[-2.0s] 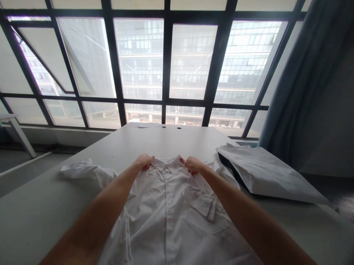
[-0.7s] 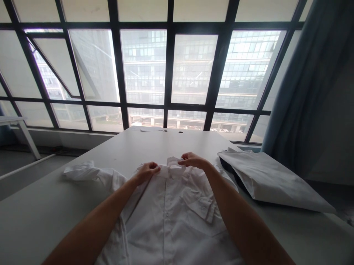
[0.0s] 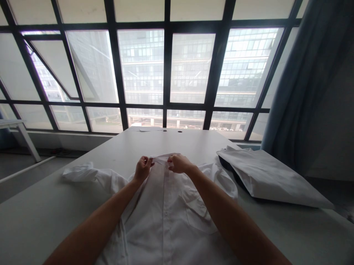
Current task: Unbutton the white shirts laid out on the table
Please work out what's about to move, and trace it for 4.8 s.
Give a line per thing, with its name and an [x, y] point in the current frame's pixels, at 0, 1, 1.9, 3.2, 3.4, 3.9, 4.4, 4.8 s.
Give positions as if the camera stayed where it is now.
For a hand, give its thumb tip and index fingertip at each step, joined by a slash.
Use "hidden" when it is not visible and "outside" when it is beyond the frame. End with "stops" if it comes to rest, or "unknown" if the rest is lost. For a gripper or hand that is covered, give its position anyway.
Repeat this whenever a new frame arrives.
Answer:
white long-sleeved shirt: [166, 206] [166, 208] [165, 209] [167, 209] [167, 212] [166, 219] stops
left hand: [153, 156]/[150, 161] [167, 172]/[166, 175] [164, 168]/[165, 169] [166, 177]/[167, 176] [164, 176]/[166, 176] [169, 184]/[170, 185] [168, 183]/[168, 186] [168, 181]/[167, 183]
right hand: [169, 168]/[167, 165] [169, 171]/[165, 170] [166, 169]/[165, 168] [174, 171]/[170, 170] [171, 183]/[165, 183] [174, 183]/[171, 183] [175, 183]/[171, 184] [171, 178]/[172, 179]

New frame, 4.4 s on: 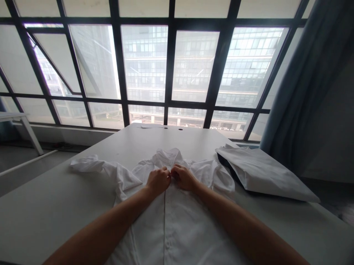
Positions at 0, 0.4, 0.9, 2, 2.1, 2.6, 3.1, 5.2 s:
white long-sleeved shirt: [166, 208] [168, 207] [168, 206] [169, 207] [169, 207] [171, 206] [171, 203] [129, 150]
left hand: [169, 175]/[169, 178] [169, 174]/[168, 176] [168, 173]/[169, 174] [171, 178]/[172, 180] [171, 177]/[172, 180] [165, 172]/[166, 176] [154, 176]/[151, 173] [133, 152]/[128, 151]
right hand: [175, 175]/[172, 177] [172, 171]/[172, 171] [172, 174]/[171, 175] [177, 178]/[172, 179] [176, 178]/[172, 179] [176, 180]/[173, 181] [191, 175]/[190, 165] [206, 158]/[205, 154]

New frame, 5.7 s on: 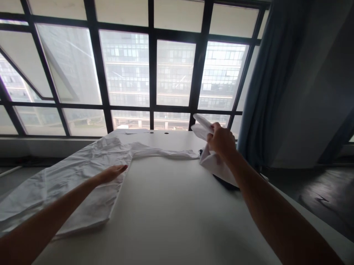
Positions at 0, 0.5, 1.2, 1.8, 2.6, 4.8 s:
white short-sleeved shirt: [217, 156] [157, 189] [153, 174] [158, 186] [163, 225] [156, 210]
right hand: [198, 133]/[204, 126] [176, 181]/[179, 172] [186, 168]/[185, 171] [181, 168]/[179, 161] [159, 196]/[159, 191] [153, 185]/[161, 190]

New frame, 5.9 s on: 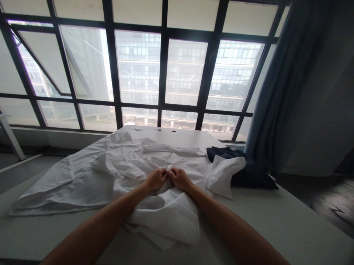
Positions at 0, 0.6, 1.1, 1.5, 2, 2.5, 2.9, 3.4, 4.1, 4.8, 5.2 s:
left hand: [168, 175]/[168, 177] [167, 177]/[169, 177] [170, 176]/[168, 178] [168, 175]/[168, 176] [170, 175]/[168, 176] [164, 184]/[162, 185] [169, 189]/[167, 192] [157, 164]/[158, 165] [154, 161]/[155, 161] [167, 175]/[166, 177] [167, 178]/[166, 180]
right hand: [169, 172]/[168, 177] [169, 172]/[171, 178] [171, 175]/[171, 179] [173, 176]/[174, 179] [171, 175]/[172, 179] [181, 179]/[183, 183] [174, 174]/[174, 172] [166, 178]/[175, 180] [164, 188]/[166, 190] [173, 174]/[172, 176] [172, 176]/[171, 178]

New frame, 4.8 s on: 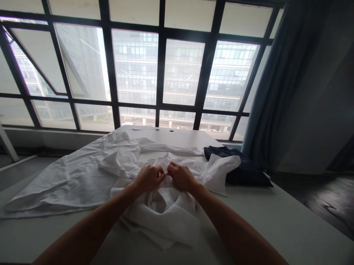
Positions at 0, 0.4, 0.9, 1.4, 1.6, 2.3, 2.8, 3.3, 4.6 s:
white short-sleeved shirt: [164, 197] [164, 198] [164, 198] [164, 199] [164, 199] [164, 199] [163, 199] [165, 200] [166, 207]
left hand: [164, 174]/[163, 176] [163, 177]/[163, 179] [164, 178]/[162, 181] [162, 177]/[162, 180] [163, 178]/[163, 180] [165, 179]/[165, 179] [166, 179]/[164, 180] [164, 183]/[163, 181] [165, 175]/[160, 173]
right hand: [170, 173]/[168, 175] [169, 175]/[168, 177] [167, 178]/[165, 177] [165, 178]/[165, 178] [165, 178]/[165, 178] [166, 178]/[168, 183] [167, 178]/[166, 177] [178, 194]/[174, 195] [177, 159]/[180, 165]

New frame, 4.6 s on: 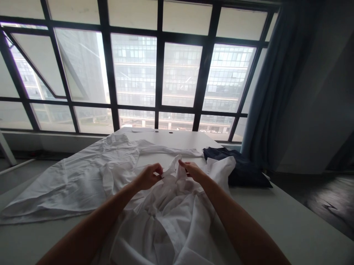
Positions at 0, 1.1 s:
left hand: [165, 177]/[160, 175] [151, 167]/[154, 168]
right hand: [177, 161]/[180, 167] [189, 166]/[187, 166]

